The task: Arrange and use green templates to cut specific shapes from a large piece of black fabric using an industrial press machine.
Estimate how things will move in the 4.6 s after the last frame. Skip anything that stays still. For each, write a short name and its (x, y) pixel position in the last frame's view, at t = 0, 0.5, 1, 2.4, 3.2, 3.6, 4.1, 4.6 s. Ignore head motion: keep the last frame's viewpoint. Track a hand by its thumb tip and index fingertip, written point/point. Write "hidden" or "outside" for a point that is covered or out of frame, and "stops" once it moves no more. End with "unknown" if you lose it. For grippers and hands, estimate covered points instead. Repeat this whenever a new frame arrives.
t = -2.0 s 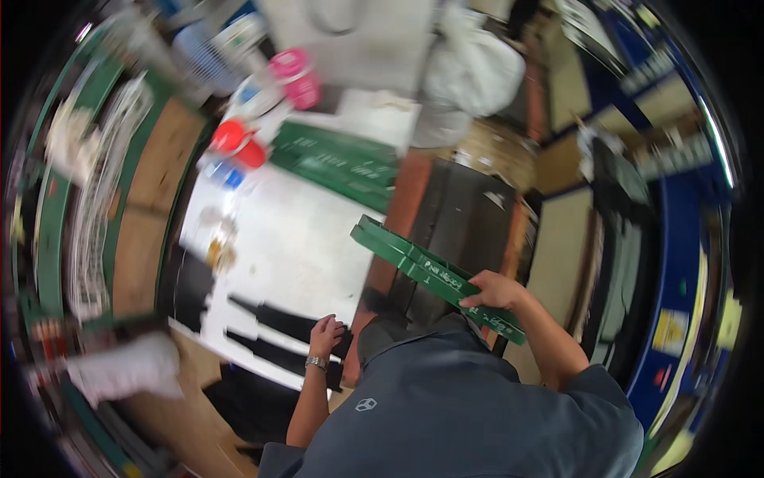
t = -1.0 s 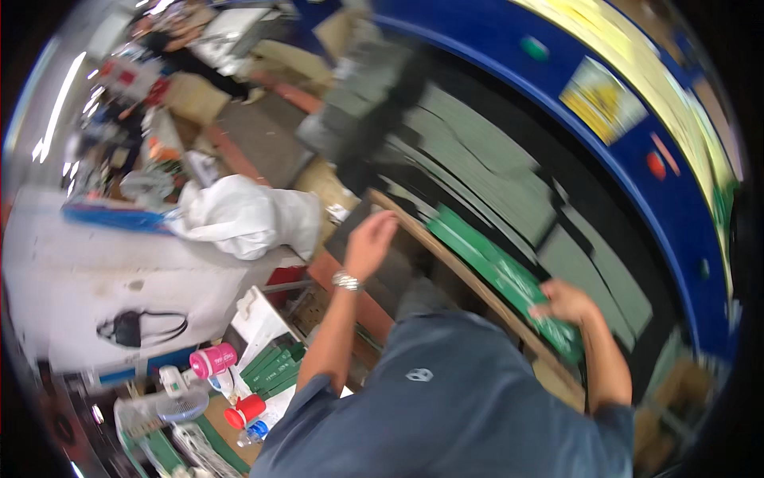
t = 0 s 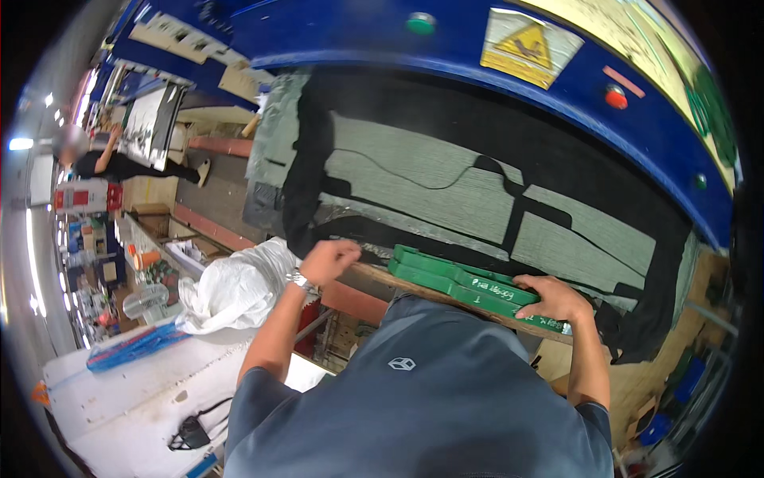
large black fabric sheet: (513, 137) (513, 137) (513, 137) (493, 147) (487, 180) (503, 193) (530, 207) (501, 199)
left hand: (355, 253)/(356, 250) (304, 119)/(303, 130) (312, 101)/(313, 114) (307, 119)/(300, 115) (297, 175)/(297, 170) (300, 186)/(289, 176) (386, 176)/(380, 156) (374, 181)/(364, 159)
right hand: (519, 318)/(517, 280) (511, 319)/(518, 291) (653, 238)/(641, 240) (646, 207)/(641, 214) (629, 268)/(628, 283) (647, 305)/(647, 316) (639, 352)/(637, 360) (648, 352)/(648, 359)

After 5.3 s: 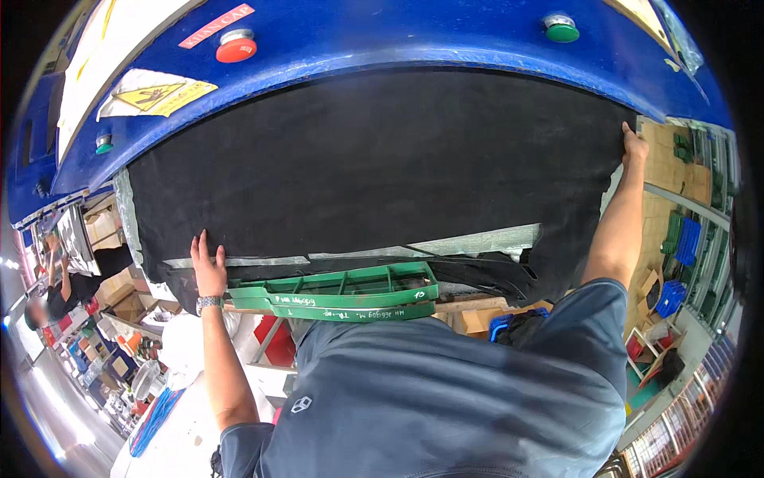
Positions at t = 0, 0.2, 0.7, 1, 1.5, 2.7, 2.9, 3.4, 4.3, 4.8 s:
green cutting template: (337, 288) (337, 288) (337, 288) (337, 288) (337, 288) (337, 288) (337, 288) (306, 268) (245, 204) (226, 224)
large black fabric sheet: (370, 173) (369, 170) (374, 150) (332, 146) (332, 146) (332, 146) (332, 146) (332, 146) (283, 145) (281, 149)
left hand: (219, 247)/(204, 229) (234, 255)/(216, 238) (245, 263)/(237, 250) (243, 259)/(234, 247) (231, 262)/(228, 259) (193, 311)/(191, 304) (195, 290)/(194, 283) (183, 266)/(177, 257) (182, 306)/(179, 296) (168, 259)/(153, 245)
right hand: (622, 110)/(627, 120) (626, 155)/(636, 171) (576, 260)/(579, 276) (586, 279)/(592, 291) (388, 287)/(390, 272) (302, 255)/(301, 245) (312, 278)/(321, 270) (328, 282)/(348, 279) (255, 230)/(235, 214) (238, 248)/(217, 215)

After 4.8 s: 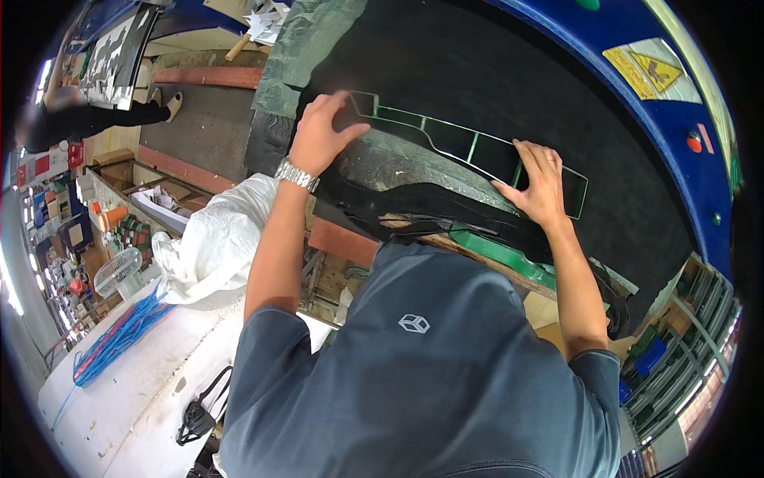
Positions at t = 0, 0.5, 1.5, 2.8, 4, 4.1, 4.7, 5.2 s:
green cutting template: (466, 145) (472, 153) (469, 154) (479, 157) (480, 148) stops
green cutting template: (504, 257) (504, 257) (504, 257) (504, 257) (538, 205) (541, 163) (497, 87) (477, 96)
left hand: (360, 126)/(346, 93) (362, 118)/(351, 88) (361, 118)/(349, 85) (365, 120)/(350, 89) (367, 117)/(350, 85) (368, 120)/(352, 88) (377, 120)/(357, 89) (380, 121)/(354, 79)
right hand: (506, 185)/(521, 143) (561, 215)/(585, 186) (546, 247)/(545, 231) (571, 217)/(573, 209) (598, 263)/(608, 238) (601, 226)/(609, 206) (517, 82)/(526, 84) (495, 88)/(491, 78)

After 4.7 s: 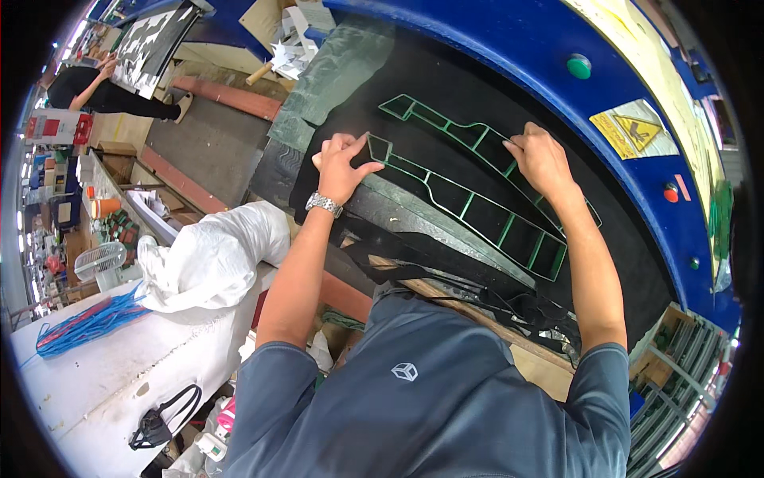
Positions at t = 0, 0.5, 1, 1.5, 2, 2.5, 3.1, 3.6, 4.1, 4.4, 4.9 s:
green cutting template: (492, 149) (470, 155) (472, 154) (481, 159) (483, 163) (485, 166) (487, 156) stops
sliding press cutting board: (454, 231) (454, 231) (454, 231) (454, 231) (454, 231) (454, 231) (454, 231) (534, 193) (527, 174) (535, 168) (509, 162)
left hand: (378, 168)/(366, 137) (381, 170)/(365, 127) (381, 171)/(367, 128) (380, 177)/(363, 128) (374, 170)/(356, 127) (373, 168)/(356, 128) (413, 228)/(415, 195) (478, 222)/(488, 206) (495, 181)/(504, 169) (510, 179)/(517, 165) (504, 193)/(509, 173)
right hand: (510, 145)/(518, 147) (490, 150)/(487, 141) (497, 153)/(497, 141) (569, 217)/(574, 212) (565, 217)/(569, 212) (564, 218)/(569, 214) (603, 241)/(610, 236) (705, 268)/(690, 270) (612, 258)/(624, 246) (592, 252)/(605, 237) (591, 259)/(600, 248)

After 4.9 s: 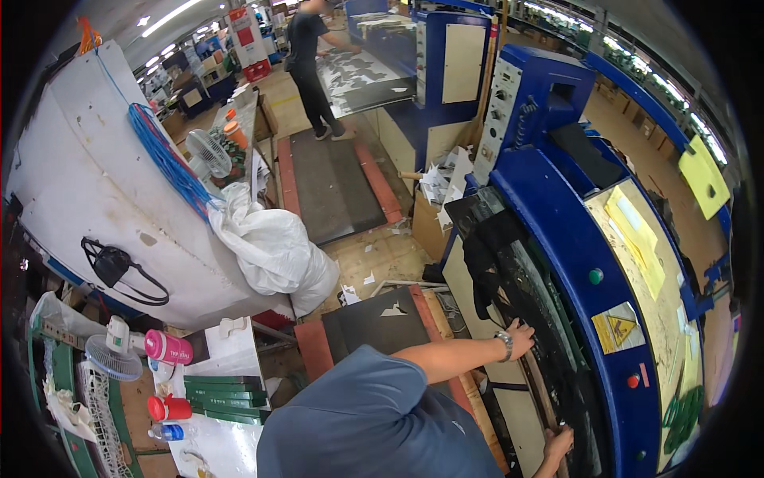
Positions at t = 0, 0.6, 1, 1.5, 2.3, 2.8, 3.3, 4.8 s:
green cutting template: hidden (504, 332) (499, 331) (488, 377) (477, 418) stops
green cutting template: (522, 319) (522, 319) (522, 319) (522, 319) (522, 319) (522, 319) (522, 319) (525, 303)
sliding press cutting board: (531, 335) (492, 378) stops
long black cut fabric piece: hidden hidden hidden (494, 349) (567, 359) (588, 371) (558, 383) (485, 369)
long black cut fabric piece: hidden hidden hidden (532, 329) (532, 329) (532, 329) (532, 329) (515, 329)
left hand: (516, 355)/(526, 345) (477, 279)/(476, 275) (459, 265)/(461, 268) (466, 286)/(464, 277) (555, 365)/(559, 357) (482, 416)/(526, 387) (471, 381)/(475, 378) (492, 313)/(493, 312)
right hand: (549, 437)/(561, 431) (503, 363)/(513, 354) (507, 355)/(512, 360) (493, 414)/(500, 417) (558, 364)/(571, 352) (578, 409)/(594, 398) (646, 396)/(647, 394) (539, 323)/(537, 324)

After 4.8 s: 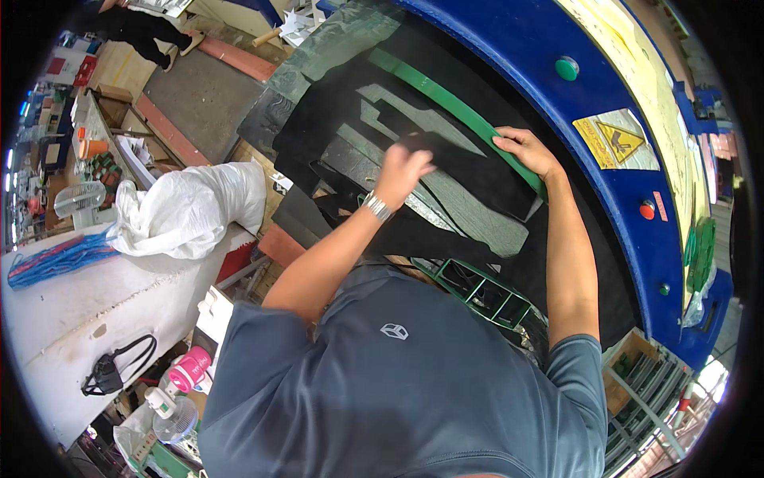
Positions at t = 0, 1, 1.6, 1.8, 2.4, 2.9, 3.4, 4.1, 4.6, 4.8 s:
long black cut fabric piece: (436, 239) (436, 239) (427, 251) (427, 250) (468, 265) (553, 319) (559, 380) (335, 425) outside (359, 473)
long black cut fabric piece: (460, 167) (490, 269) (450, 250) (449, 247) (472, 255) (553, 298) (553, 458) outside outside outside
left hand: (419, 149)/(420, 145) (406, 277)/(441, 233) (341, 238)/(338, 231) (337, 235)/(333, 230) (416, 256)/(443, 212) (468, 311)/(491, 296) (527, 343)/(534, 336) (377, 417)/(371, 402) (390, 451)/(386, 449) (394, 446)/(391, 440)
right hand: (492, 137)/(489, 134) (548, 276)/(548, 272) (526, 258)/(527, 259) (526, 254)/(534, 255) (561, 284)/(568, 285) (668, 331)/(682, 324) (617, 466)/(636, 477) outside outside outside

